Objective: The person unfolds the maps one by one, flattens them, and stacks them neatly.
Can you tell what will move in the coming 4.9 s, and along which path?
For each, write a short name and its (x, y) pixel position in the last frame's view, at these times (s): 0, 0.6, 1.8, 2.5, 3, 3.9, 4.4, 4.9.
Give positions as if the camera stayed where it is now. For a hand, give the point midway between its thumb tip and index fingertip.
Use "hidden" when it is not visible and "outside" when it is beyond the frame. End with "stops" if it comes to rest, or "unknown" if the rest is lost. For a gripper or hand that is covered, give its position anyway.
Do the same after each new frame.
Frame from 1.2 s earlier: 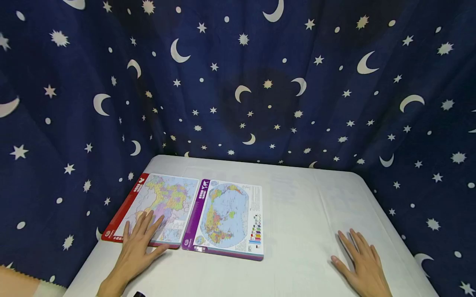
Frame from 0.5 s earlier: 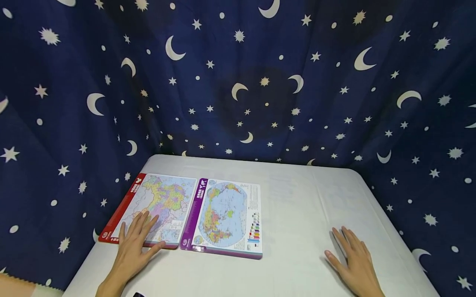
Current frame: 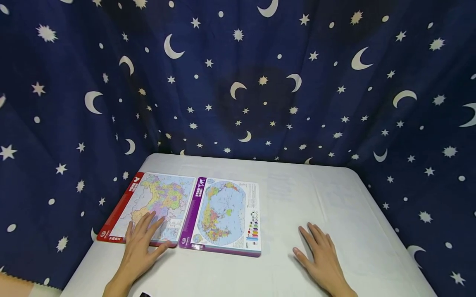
purple-edged folding world map: (223, 214) (223, 214) (223, 213) (225, 212) (232, 209) (249, 210) (261, 211) (272, 210)
left hand: (175, 232) (190, 238) stops
right hand: (305, 240) (273, 241) (265, 240) (270, 234) (286, 229) (320, 232) (347, 236) (370, 241)

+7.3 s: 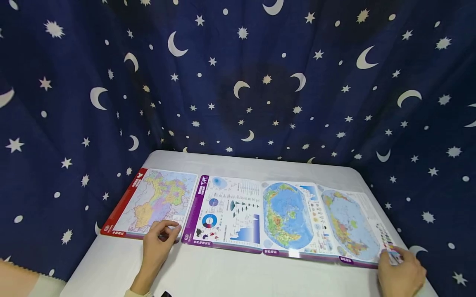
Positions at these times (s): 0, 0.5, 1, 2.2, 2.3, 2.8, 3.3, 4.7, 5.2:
red-edged folding China map: (152, 203) (152, 203) (152, 203) (152, 203) (152, 202) (153, 203) (160, 205) (189, 209) (197, 210)
left hand: (186, 227) (168, 225) (144, 221) (114, 221) (115, 221) (115, 222) (122, 224) (154, 228) (164, 229)
right hand: (402, 253) (339, 241) (265, 239) (186, 232) (186, 233) (187, 232) (188, 229) (221, 236) (231, 238)

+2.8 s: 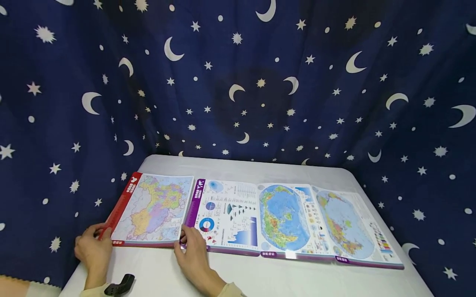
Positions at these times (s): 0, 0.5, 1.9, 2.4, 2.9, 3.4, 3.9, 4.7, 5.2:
red-edged folding China map: (150, 208) (156, 209) (186, 213) (195, 213) (204, 213) (213, 209) (226, 208) (252, 211) (263, 211)
left hand: (111, 228) (117, 230) (150, 233) (161, 234) (171, 235) stops
right hand: (184, 236) (186, 233) (219, 238) (229, 241) (242, 242) (257, 239) (280, 235) (329, 237) (358, 242)

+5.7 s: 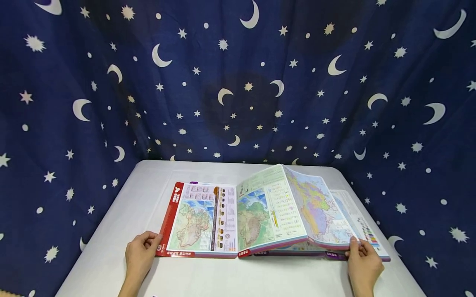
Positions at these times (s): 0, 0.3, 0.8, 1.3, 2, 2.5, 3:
red-edged folding China map: (263, 212) (269, 214) (274, 217) (280, 219) (283, 219) stops
left hand: (166, 239) (168, 238) (171, 237) (179, 237) (184, 235) (186, 234) (188, 232)
right hand: (364, 241) (376, 243) (388, 246) (397, 250) (401, 254) stops

